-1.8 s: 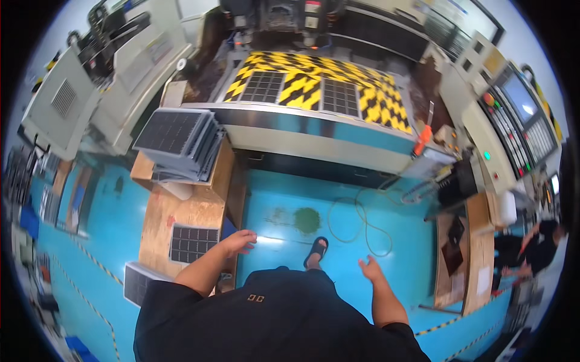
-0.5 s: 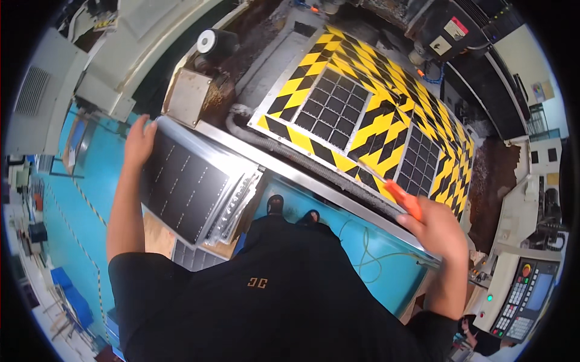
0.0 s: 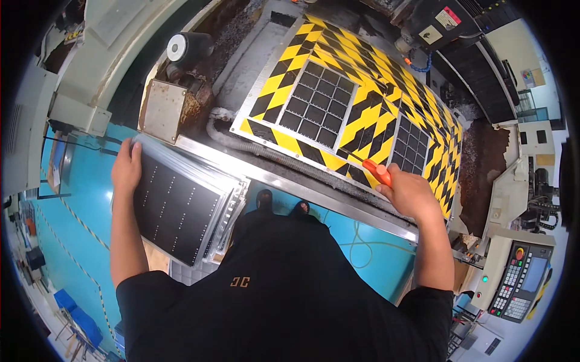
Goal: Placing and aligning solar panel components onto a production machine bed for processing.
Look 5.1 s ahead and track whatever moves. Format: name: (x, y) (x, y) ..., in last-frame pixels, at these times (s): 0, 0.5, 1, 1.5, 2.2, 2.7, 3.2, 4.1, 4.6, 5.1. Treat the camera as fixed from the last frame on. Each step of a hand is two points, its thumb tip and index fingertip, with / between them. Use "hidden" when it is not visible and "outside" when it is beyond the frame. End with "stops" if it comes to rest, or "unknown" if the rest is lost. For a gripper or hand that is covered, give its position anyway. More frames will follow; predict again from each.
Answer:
orange air blow gun: (377, 172) (349, 151) (360, 119) (416, 166) (432, 213) (415, 211) (419, 176) (440, 196) (358, 182) (445, 250)
right hand: (379, 188)/(394, 177) (349, 163)/(361, 156) (356, 130)/(368, 130) (428, 189)/(442, 173) (437, 228)/(445, 224) (416, 221)/(426, 220) (414, 183)/(420, 186) (437, 204)/(438, 211) (367, 193)/(372, 193) (453, 199)/(455, 198)

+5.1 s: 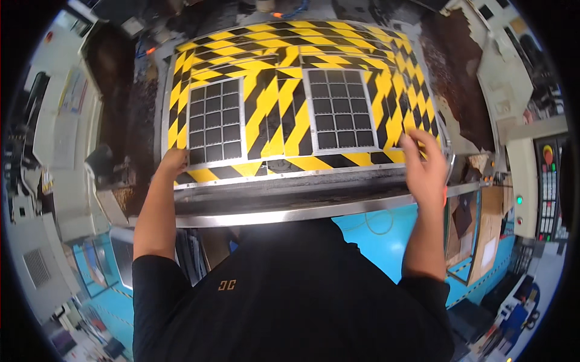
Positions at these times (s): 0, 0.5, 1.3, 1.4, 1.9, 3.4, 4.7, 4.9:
orange air blow gun: (445, 195) (445, 195) (445, 195) (445, 195) (445, 195) (445, 195) (286, 280) (336, 304)
cut black grid panel: (215, 121) (219, 122) (223, 121) (225, 120) (221, 114) (181, 333) outside outside
cut black grid panel: (341, 109) (342, 109) (344, 109) (345, 110) (344, 109) (183, 329) hidden hidden
left hand: (189, 151)/(186, 155) (193, 149)/(194, 153) (217, 143)/(191, 140) (217, 141)/(193, 136) (195, 123)/(197, 121) (192, 352)/(184, 344) (252, 321)/(249, 281) (166, 301)/(161, 279)
right hand: (405, 140)/(413, 135) (368, 127)/(370, 134) (365, 128)/(376, 134) (366, 129)/(377, 133) (364, 129)/(377, 130) (457, 89)/(468, 82) (291, 308)/(289, 294) (327, 334)/(329, 325)

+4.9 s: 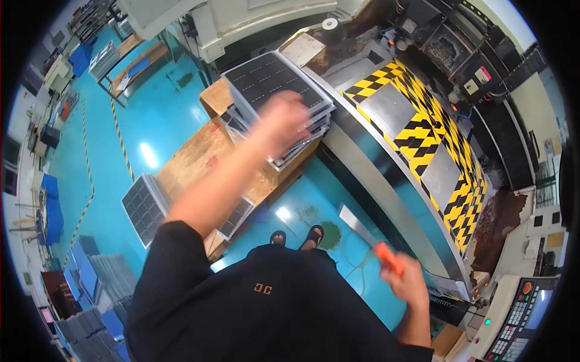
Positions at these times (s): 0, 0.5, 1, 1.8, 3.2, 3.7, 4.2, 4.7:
orange air blow gun: (387, 257) (364, 219) (403, 134) (419, 154) (435, 170) (451, 200) (462, 164) (451, 194)
left hand: (294, 112)/(295, 105) (264, 73)/(264, 72) (258, 81)/(253, 65) unknown
right hand: (378, 270)/(385, 262) (366, 229)/(370, 224) (402, 145)/(410, 153) (418, 165)/(424, 174) (430, 188)/(437, 193) (443, 217)/(448, 226) (449, 179)/(452, 190) (439, 216)/(445, 224)

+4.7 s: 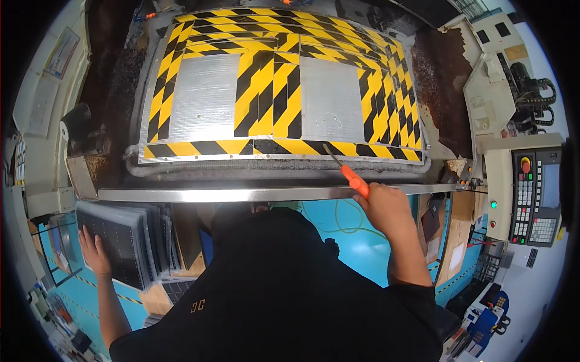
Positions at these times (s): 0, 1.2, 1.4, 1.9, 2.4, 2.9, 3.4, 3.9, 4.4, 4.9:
orange air blow gun: (354, 180) (229, 134) (289, 121) (162, 360) (418, 186) (425, 195) stops
black sheet with white dots: (111, 246) (111, 246) (111, 246) (107, 250) (106, 255) (105, 260) (103, 262) (130, 216) (168, 141) (205, 78)
black sheet with white dots: hidden hidden hidden hidden hidden hidden (113, 243) (280, 100) (337, 101) (333, 97)
left hand: (95, 236)/(84, 225) (99, 230)/(86, 219) (98, 238)/(85, 227) (88, 243)/(81, 235) (129, 272)/(132, 280) (128, 280)/(129, 280) (127, 295)/(126, 284) (117, 253)/(121, 234) (134, 172)/(141, 165) (175, 98)/(177, 101)
right hand: (358, 198)/(374, 198) (251, 142)/(271, 138) (307, 136)/(321, 139) (321, 269)/(319, 232) (422, 166)/(427, 166) (243, 245)/(247, 233) (159, 247)/(153, 233) (323, 129)/(323, 121) (368, 118)/(370, 121) (244, 99)/(244, 97)

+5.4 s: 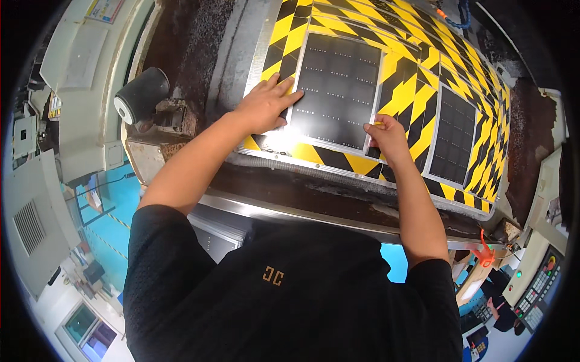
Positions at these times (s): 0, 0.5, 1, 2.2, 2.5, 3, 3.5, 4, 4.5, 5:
right hand: (366, 125)/(369, 121) (368, 125)/(370, 122) (367, 125)/(369, 122) (367, 124)/(369, 122) (367, 127)/(372, 123) (367, 126)/(372, 125) (367, 126)/(371, 125) (367, 126)/(371, 125) (356, 133)/(378, 107) (357, 134)/(378, 105)

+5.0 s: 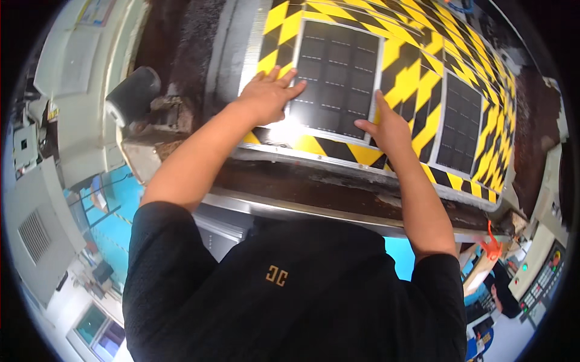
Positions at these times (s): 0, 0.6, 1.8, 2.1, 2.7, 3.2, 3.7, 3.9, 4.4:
left hand: (279, 114)/(302, 81) (279, 107)/(302, 82) (423, 148)/(435, 124) (420, 147)/(433, 123) (419, 146)/(432, 124) (421, 147)/(433, 124) (423, 153)/(435, 123) (423, 153)/(438, 124) unknown
right hand: (358, 123)/(379, 92) (358, 122)/(381, 89) (486, 143)/(479, 138) (480, 146)/(476, 140) (467, 146)/(469, 145) stops

